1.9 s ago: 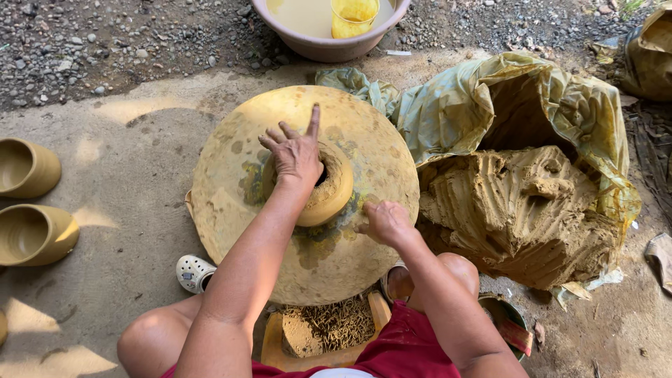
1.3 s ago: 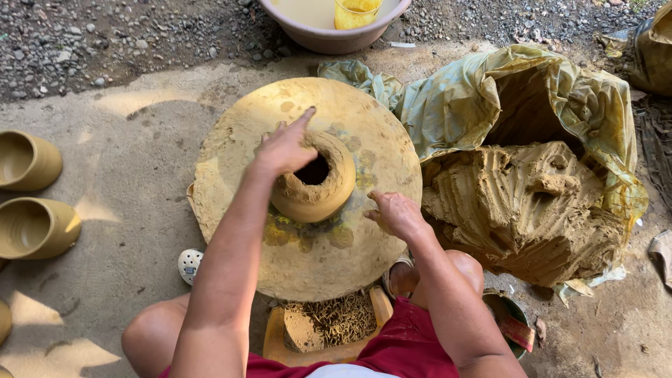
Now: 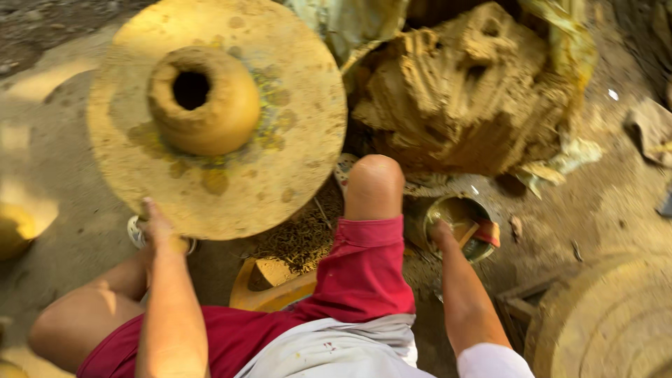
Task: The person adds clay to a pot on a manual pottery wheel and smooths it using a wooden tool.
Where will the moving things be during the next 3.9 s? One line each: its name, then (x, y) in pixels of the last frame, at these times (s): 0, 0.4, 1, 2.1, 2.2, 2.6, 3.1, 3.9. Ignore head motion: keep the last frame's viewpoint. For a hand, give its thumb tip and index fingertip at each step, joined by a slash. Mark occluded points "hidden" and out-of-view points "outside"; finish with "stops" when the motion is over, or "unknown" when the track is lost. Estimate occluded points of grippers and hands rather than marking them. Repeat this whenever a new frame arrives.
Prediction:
round pottery wheel: (217, 116) (248, 139) (256, 152) (248, 143) (244, 141) (253, 137) stops
narrow-mouthed wet clay pot: (203, 101) (245, 123) (236, 131) (242, 127) (243, 126) (242, 121) stops
left hand: (144, 195)/(156, 201) (115, 186)/(137, 182) (317, 245)/(300, 248) (321, 263)/(318, 264) (267, 216)/(271, 209) (188, 207)/(167, 224) (158, 198)/(157, 203) (226, 234)/(230, 236)
right hand: (415, 225)/(420, 218) (452, 149)/(454, 132) (249, 91)/(246, 75) (257, 94)/(250, 63) (260, 97)/(250, 64) (258, 92)/(247, 58) (259, 91)/(245, 57) (251, 86)/(236, 53)

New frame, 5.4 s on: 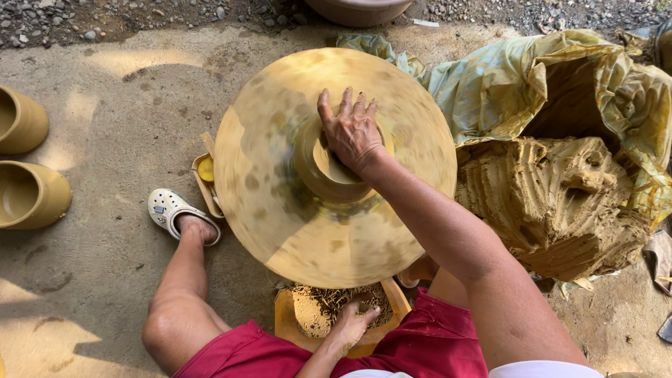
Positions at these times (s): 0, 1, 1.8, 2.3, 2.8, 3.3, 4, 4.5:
round pottery wheel: (335, 168) (331, 165) (329, 162) (328, 159) (328, 159) (327, 159) (330, 156) (331, 153)
left hand: (379, 306)/(371, 292) (390, 324)/(381, 302) (311, 261)/(285, 262) (318, 262)/(282, 259) (286, 246)/(249, 251) (300, 254)/(297, 250) (383, 304)/(374, 286) (380, 302)/(371, 285)
right hand: (326, 125)/(327, 87) (357, 117)/(353, 87) (353, 116)/(350, 86) (353, 116)/(351, 85) (349, 113)/(346, 85) (351, 114)/(347, 86) (352, 110)/(347, 82) (353, 118)/(346, 75)

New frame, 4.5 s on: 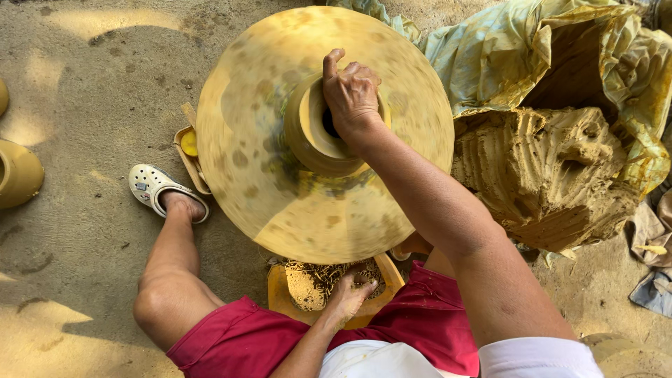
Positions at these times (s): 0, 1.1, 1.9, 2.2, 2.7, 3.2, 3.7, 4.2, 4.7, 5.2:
wet red cloth: hidden (487, 266) (487, 266) (487, 266) (487, 266) (523, 281) hidden hidden hidden (537, 304)
left hand: (376, 285)/(366, 268) (335, 286)/(328, 269) (330, 291)/(325, 274) (322, 287)/(317, 272) (328, 288)/(320, 270) (323, 286)/(316, 270) (329, 292)/(322, 273) (324, 292)/(314, 275) (328, 287)/(321, 260) (538, 305)/(562, 279)
right hand: (349, 96)/(341, 48) (539, 193)/(536, 192) (432, 289)/(456, 281) (477, 305)/(473, 301) (501, 271)/(493, 274) (529, 275)/(536, 274) (430, 258)/(425, 258) (434, 250)/(428, 254) (438, 251)/(429, 253) (533, 290)/(548, 287)

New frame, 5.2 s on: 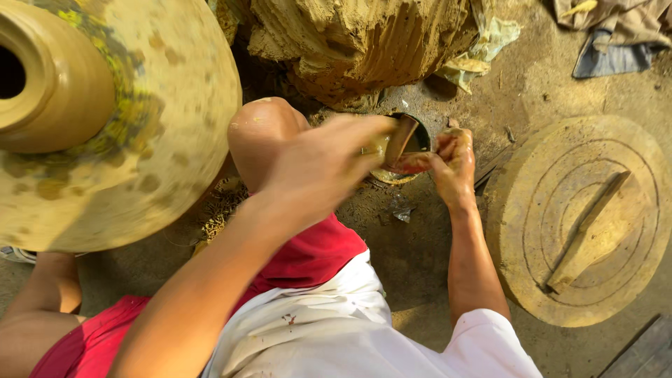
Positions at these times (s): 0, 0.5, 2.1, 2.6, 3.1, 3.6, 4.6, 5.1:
round pottery wheel: (79, 97) (79, 97) (80, 102) (88, 92) (83, 98) (114, 92) (113, 96) (93, 95)
narrow-mouthed wet clay pot: (40, 78) (40, 78) (47, 80) (60, 64) (52, 69) (90, 69) (120, 67) (116, 69)
wet red cloth: (416, 162) (478, 146) hidden hidden outside outside outside outside
left hand: (371, 166)/(380, 124) (481, 126)/(488, 126) (4, 180)/outside (134, 205)/(94, 230) (83, 211)/(42, 237) (62, 173)/(52, 194) (66, 201)/(71, 226) (29, 216)/(47, 230)
right hand: (432, 147)/(444, 135) (434, 164)/(453, 146) unknown

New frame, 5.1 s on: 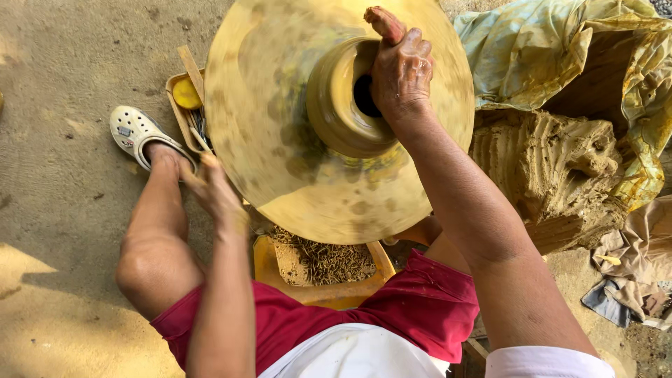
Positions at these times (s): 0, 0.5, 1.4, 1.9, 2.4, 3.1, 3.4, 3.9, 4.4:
wet red cloth: (387, 27) (384, 24) (377, 29) (373, 29) (385, 24) (374, 28) stops
left hand: (209, 156)/(182, 161) (379, 263)/(373, 258) (383, 274)/(376, 255) (207, 92)/(175, 81) (374, 263)/(365, 265) (378, 274)/(369, 258) (358, 258)/(355, 252) (283, 208)/(269, 205) (384, 283)/(373, 267)
right hand: (384, 69)/(397, 30) (381, 70)/(393, 27) (372, 51)/(389, 34) (378, 57)/(387, 40) (373, 67)/(389, 24) (380, 53)/(387, 37) (380, 54)/(385, 37) (378, 51)/(383, 35) (378, 58)/(384, 42)

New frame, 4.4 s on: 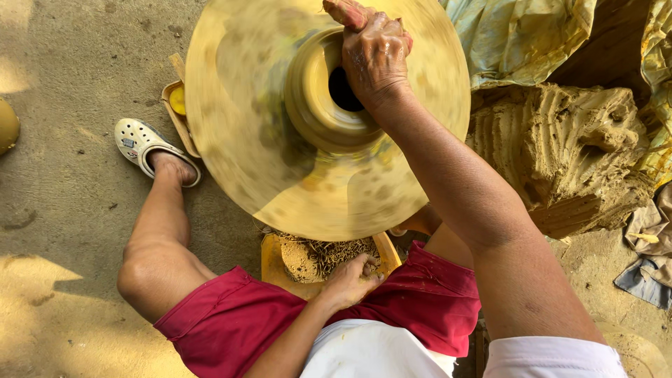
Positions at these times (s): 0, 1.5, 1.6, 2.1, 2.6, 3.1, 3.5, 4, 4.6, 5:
left hand: (383, 277)/(373, 261) (379, 277)/(371, 263) (379, 277)/(371, 263) (379, 280)/(371, 264) (271, 159)/(271, 151) (382, 263)/(381, 254) (385, 280)/(375, 261) (214, 128)/(206, 121) (382, 265)/(375, 253) (381, 270)/(374, 255)
right hand: (361, 44)/(366, 27) (375, 44)/(377, 31) (376, 42)/(377, 29) (389, 47)/(382, 28) (383, 42)/(381, 26) (376, 36)/(380, 26) stops

